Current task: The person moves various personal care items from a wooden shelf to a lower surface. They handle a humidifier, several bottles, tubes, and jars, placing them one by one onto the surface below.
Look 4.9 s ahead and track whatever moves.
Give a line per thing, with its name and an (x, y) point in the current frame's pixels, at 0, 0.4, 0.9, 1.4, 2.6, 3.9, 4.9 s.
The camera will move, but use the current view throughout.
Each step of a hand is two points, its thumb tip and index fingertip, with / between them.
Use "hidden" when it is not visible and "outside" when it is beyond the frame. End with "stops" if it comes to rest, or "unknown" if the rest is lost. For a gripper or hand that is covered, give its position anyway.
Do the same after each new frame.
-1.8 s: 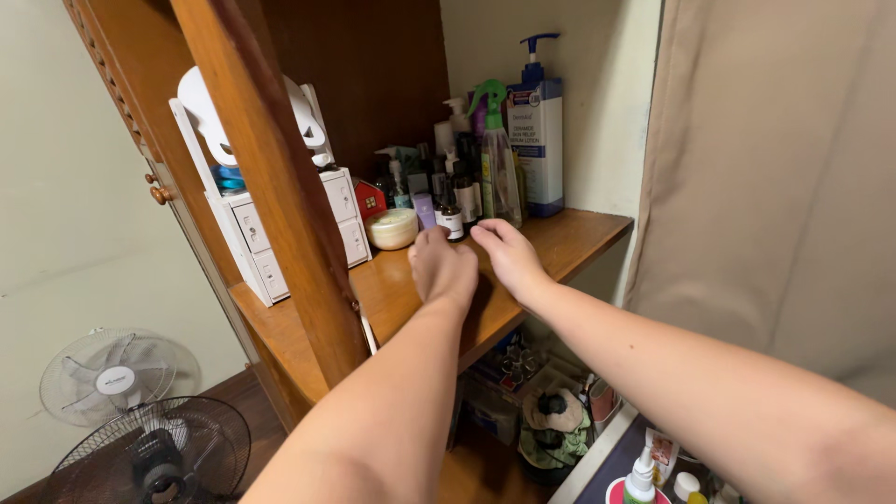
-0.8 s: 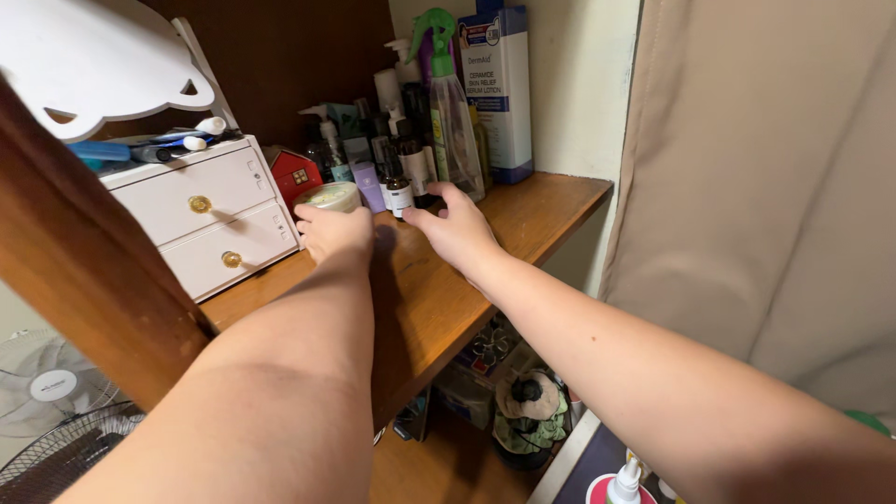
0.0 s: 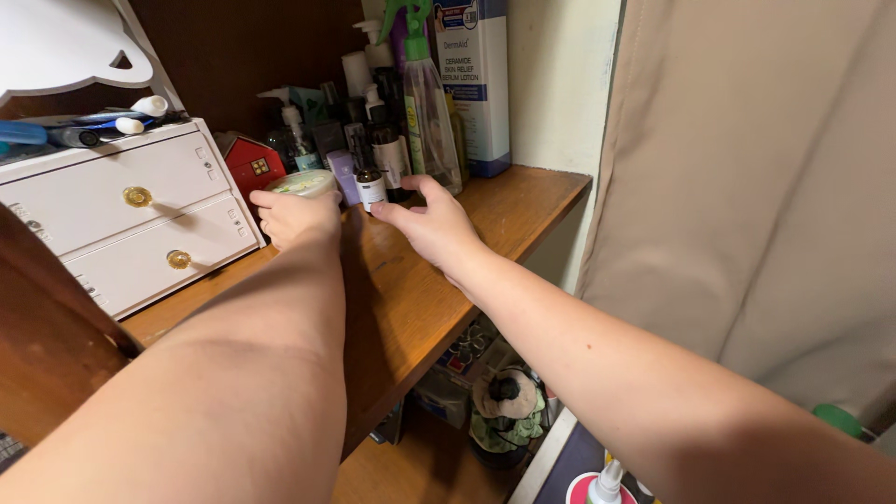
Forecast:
round cream jar with floral lid: (304, 189) (306, 190) (334, 196) (387, 214) outside outside outside
left hand: (337, 193)/(263, 198) (341, 197)/(261, 198) (378, 201)/(291, 199) (437, 227)/(327, 201) (556, 501)/(566, 456) outside outside
right hand: (375, 208)/(401, 181) (376, 210)/(400, 184) (412, 177)/(414, 180) (451, 169)/(421, 187) outside/(681, 467) outside outside

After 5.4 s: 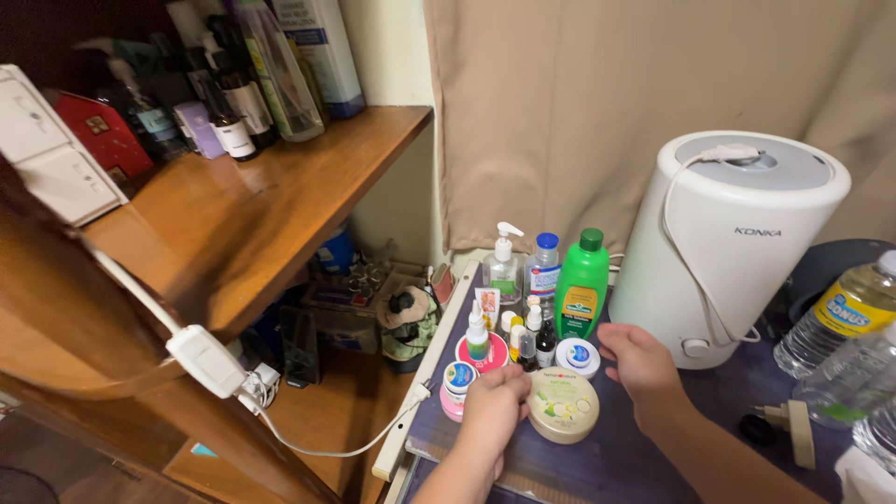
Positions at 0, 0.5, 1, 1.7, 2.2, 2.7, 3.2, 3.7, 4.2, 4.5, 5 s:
small amber bottle with white label: (231, 132) (231, 132) (231, 132) (231, 132) (231, 132) (231, 132) (232, 125) (253, 112) (280, 119) (308, 127) (410, 167)
left hand: (526, 377)/(526, 369) (398, 229)/(420, 224) (278, 145)/(294, 144) (211, 127)/(231, 144) (181, 121)/(220, 135) (176, 119)/(216, 125) (176, 109)/(206, 112) (200, 104)/(236, 118) (222, 105)/(265, 121) (241, 108)/(277, 120) (354, 158)/(385, 162)
right hand: (608, 334)/(601, 333) (498, 209)/(481, 216) (358, 133)/(345, 142) (303, 104)/(297, 122) (265, 123)/(270, 118) (250, 135)/(264, 120) (236, 140)/(247, 121) (247, 127)/(250, 125) (266, 126)/(281, 126) (300, 130)/(303, 126) (403, 168)/(408, 166)

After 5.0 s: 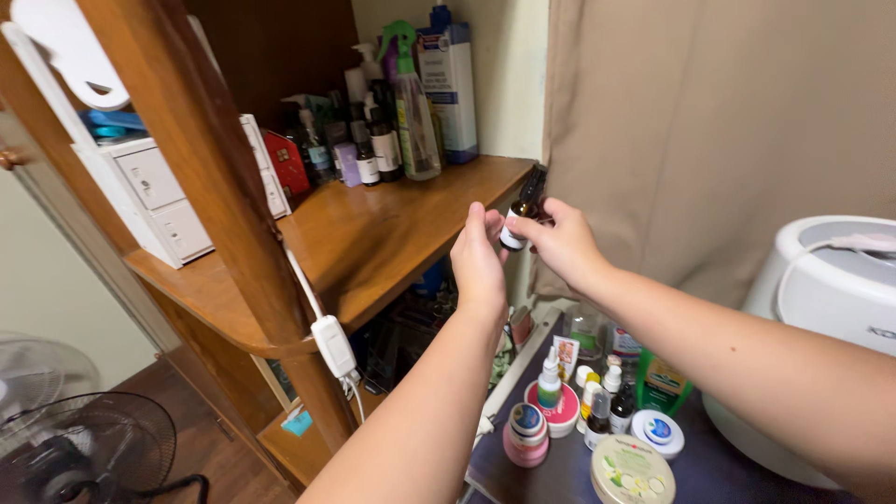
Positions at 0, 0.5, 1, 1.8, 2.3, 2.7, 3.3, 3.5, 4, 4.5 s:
small amber bottle with white label: (519, 220) (581, 339) (589, 424) (576, 429) stops
left hand: (474, 207)/(498, 212) (551, 327)/(571, 337) (552, 407)/(574, 435) (537, 406)/(564, 431) (510, 389)/(555, 412) (479, 347)/(536, 360) (410, 239)/(475, 235) (392, 207)/(457, 202) (362, 158)/(413, 159) (367, 143)/(402, 154)
right hand: (513, 219)/(516, 217) (572, 353)/(585, 343) (578, 444)/(597, 421) (566, 442)/(581, 412) (567, 408)/(581, 383) (579, 341)/(577, 338) (604, 212)/(555, 225) (583, 176)/(530, 193) (498, 141)/(483, 154) (435, 148)/(452, 126)

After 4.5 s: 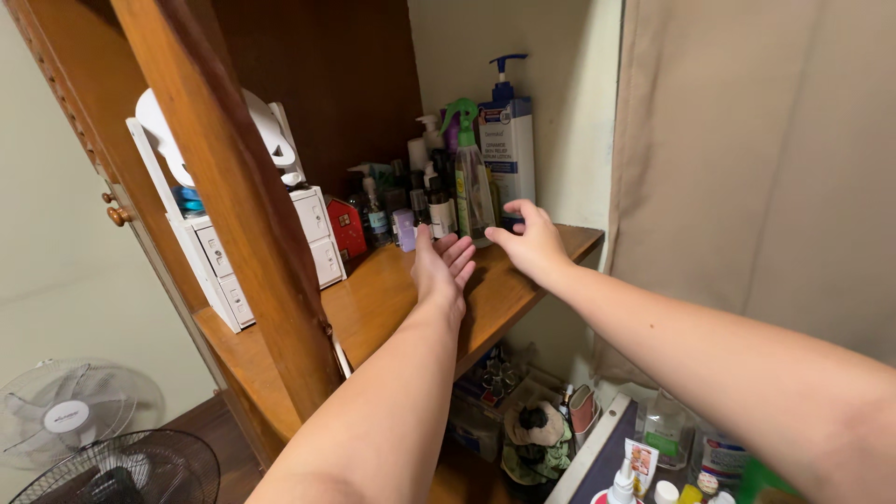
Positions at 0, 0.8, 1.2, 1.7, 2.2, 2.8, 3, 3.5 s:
clear spray bottle with green trigger: (472, 179) (474, 183) (477, 179) (493, 177) (554, 186) (615, 303) (612, 327) (600, 376)
right hand: (491, 231)/(510, 207) (474, 232)/(503, 209) (469, 229)/(502, 207) (482, 224)/(504, 212) (546, 251)/(560, 232) (642, 240)/(648, 246) (631, 253)/(647, 240) (606, 311)/(602, 301)

